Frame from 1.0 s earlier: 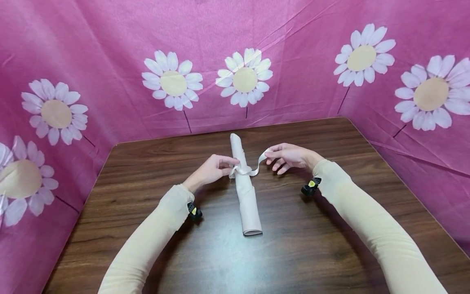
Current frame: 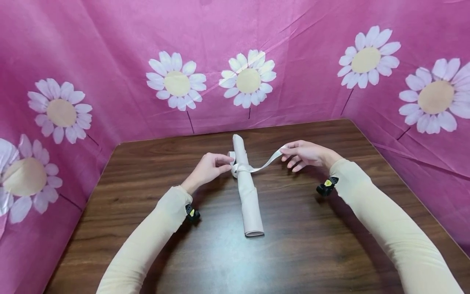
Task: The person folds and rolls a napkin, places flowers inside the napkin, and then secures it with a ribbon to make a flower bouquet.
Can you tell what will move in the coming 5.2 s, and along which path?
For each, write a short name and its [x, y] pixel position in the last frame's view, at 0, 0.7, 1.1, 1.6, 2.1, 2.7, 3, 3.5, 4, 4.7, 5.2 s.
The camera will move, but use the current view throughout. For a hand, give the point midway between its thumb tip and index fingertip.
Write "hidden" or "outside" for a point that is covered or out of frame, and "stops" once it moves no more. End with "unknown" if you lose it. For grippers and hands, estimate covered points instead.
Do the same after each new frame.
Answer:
left hand: [237, 164] [236, 173] [237, 174] [240, 174] [241, 173] [238, 170] [235, 169] [233, 172] [236, 166] [246, 168] [243, 172]
right hand: [285, 153] [289, 154] [280, 155] [262, 172] [255, 178] [258, 172] [263, 171] [269, 175] [261, 172] [257, 177] [260, 176]

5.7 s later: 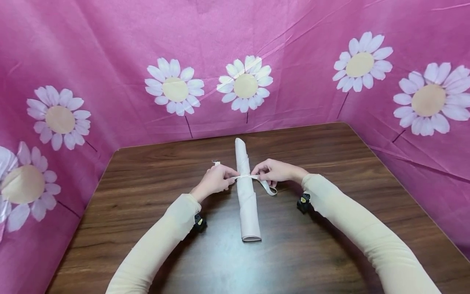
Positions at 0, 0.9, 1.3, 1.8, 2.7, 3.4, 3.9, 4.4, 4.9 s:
left hand: [241, 179] [240, 179] [240, 180] [237, 189] [227, 209] [238, 232] [240, 238] [239, 248] [236, 240]
right hand: [260, 180] [262, 181] [261, 180] [261, 178] [271, 192] [278, 223] [281, 242] [284, 242] [283, 220]

